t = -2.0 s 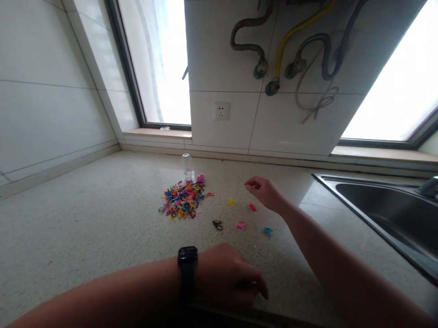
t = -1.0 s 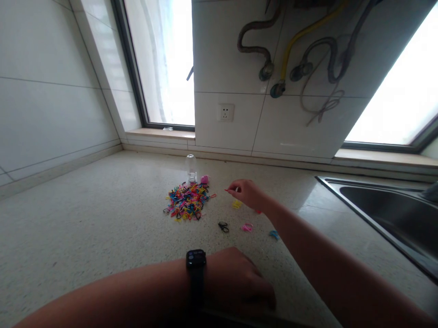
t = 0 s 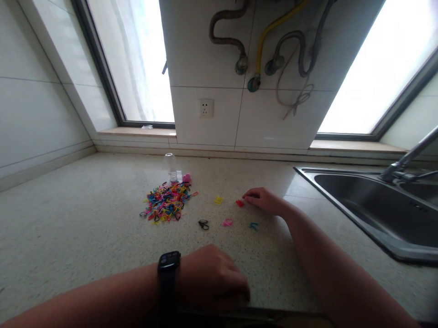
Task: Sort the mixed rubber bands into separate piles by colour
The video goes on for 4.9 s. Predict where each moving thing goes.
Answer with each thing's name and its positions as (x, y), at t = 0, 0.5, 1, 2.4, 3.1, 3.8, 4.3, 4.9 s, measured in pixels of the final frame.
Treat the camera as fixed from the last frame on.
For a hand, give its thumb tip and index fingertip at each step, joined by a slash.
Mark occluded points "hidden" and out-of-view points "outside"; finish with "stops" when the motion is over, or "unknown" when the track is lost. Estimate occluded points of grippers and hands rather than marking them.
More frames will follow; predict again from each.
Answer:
orange-red rubber band: (195, 194) (195, 194) (195, 194) (196, 194) (232, 199) (239, 202) hidden hidden
left hand: (239, 301)/(246, 303) (238, 300)/(247, 303) (239, 306)/(244, 302) (196, 194)/(195, 194) (230, 202)/(230, 201) (239, 204)/(237, 198) (229, 256)/(237, 253) (254, 318)/(255, 307)
right hand: (245, 200)/(242, 200) (250, 189)/(246, 190) (249, 189)/(247, 190) (247, 190)/(245, 192) (246, 190)/(244, 194) (246, 191)/(244, 194) (244, 201)/(240, 201) (246, 195)/(242, 196)

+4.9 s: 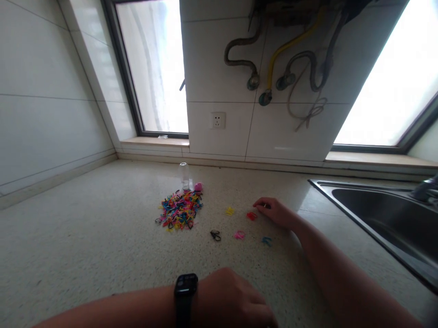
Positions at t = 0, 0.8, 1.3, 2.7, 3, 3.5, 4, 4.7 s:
pink rubber band: hidden (196, 222) (197, 224) (241, 233) hidden hidden hidden hidden
left hand: outside outside outside/(261, 327) outside outside (255, 314)/(267, 311) (196, 216)/(198, 215) (190, 219)/(188, 219)
right hand: (258, 207)/(254, 208) (235, 202)/(231, 205) (200, 223)/(199, 221) (245, 230)/(243, 231) (250, 216)/(249, 219) stops

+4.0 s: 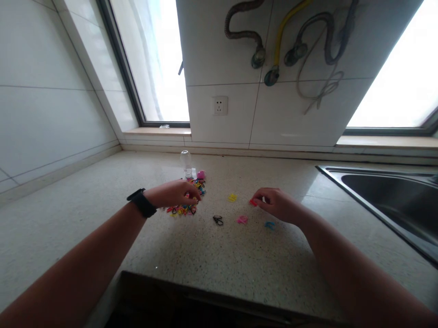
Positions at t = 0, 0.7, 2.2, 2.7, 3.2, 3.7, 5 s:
black rubber band: hidden hidden hidden hidden (201, 199) (210, 200) hidden
left hand: (198, 202)/(201, 202) (192, 205)/(191, 205) (196, 204)/(200, 204) (197, 201)/(196, 201) (197, 200)/(200, 199) (210, 201)/(212, 200) (199, 191)/(202, 191)
right hand: (255, 201)/(253, 204) (255, 202)/(253, 204) (255, 201)/(253, 204) (254, 202)/(253, 205) (253, 203)/(252, 206) (253, 203)/(253, 206) (247, 199)/(244, 200)

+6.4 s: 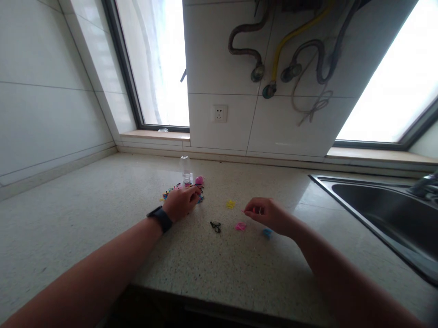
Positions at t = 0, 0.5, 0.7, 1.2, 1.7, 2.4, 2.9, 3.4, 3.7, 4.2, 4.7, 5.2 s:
pink rubber band: (244, 213) (244, 225) (243, 227) hidden hidden hidden hidden hidden hidden hidden hidden hidden
black rubber band: hidden hidden hidden hidden hidden hidden hidden hidden (178, 186) (209, 197) (219, 223) hidden
left hand: (196, 195)/(199, 195) (197, 195)/(199, 195) (197, 195)/(199, 195) (197, 195)/(199, 196) (182, 180)/(185, 178) (176, 185)/(175, 180) (176, 186)/(176, 181) unknown
right hand: (246, 213)/(247, 215) (247, 226)/(247, 227) (248, 225)/(247, 226) (259, 202)/(258, 204) stops

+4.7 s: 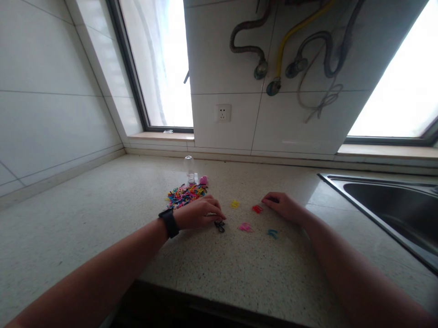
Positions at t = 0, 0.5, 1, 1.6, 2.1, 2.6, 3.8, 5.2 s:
blue rubber band: hidden (203, 200) (203, 200) (203, 200) (205, 199) (209, 200) (220, 224) (222, 226)
left hand: (222, 220)/(227, 222) (252, 269)/(259, 272) (259, 306)/(261, 303) (258, 306)/(259, 300) (258, 307)/(258, 299) (258, 308)/(259, 301) (257, 306)/(260, 300) (257, 304)/(259, 301)
right hand: (263, 201)/(262, 204) (263, 201)/(262, 204) (254, 195)/(251, 195) (206, 204)/(201, 201) (208, 201)/(207, 199) (212, 201)/(209, 199) (232, 219)/(228, 217) (228, 228)/(227, 230)

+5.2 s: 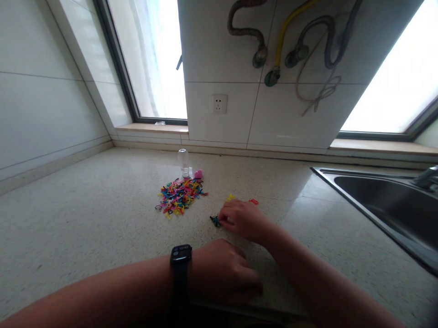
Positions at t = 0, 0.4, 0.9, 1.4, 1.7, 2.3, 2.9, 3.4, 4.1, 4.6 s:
blue rubber band: (218, 220) (229, 203) (258, 197) (270, 219) (271, 224) hidden hidden hidden hidden hidden
left hand: (254, 297)/(256, 293) (255, 298)/(258, 293) (255, 296)/(258, 296) (255, 298)/(258, 298) (254, 297)/(257, 296) (255, 296)/(258, 298) (229, 226)/(235, 226) (204, 194)/(205, 192) (199, 193)/(200, 192) (202, 193)/(203, 193)
right hand: (224, 222)/(223, 224) (229, 209)/(230, 210) (255, 206)/(258, 206) (278, 224)/(278, 225) (279, 229)/(278, 228) (269, 195)/(269, 199) (268, 190)/(268, 195) stops

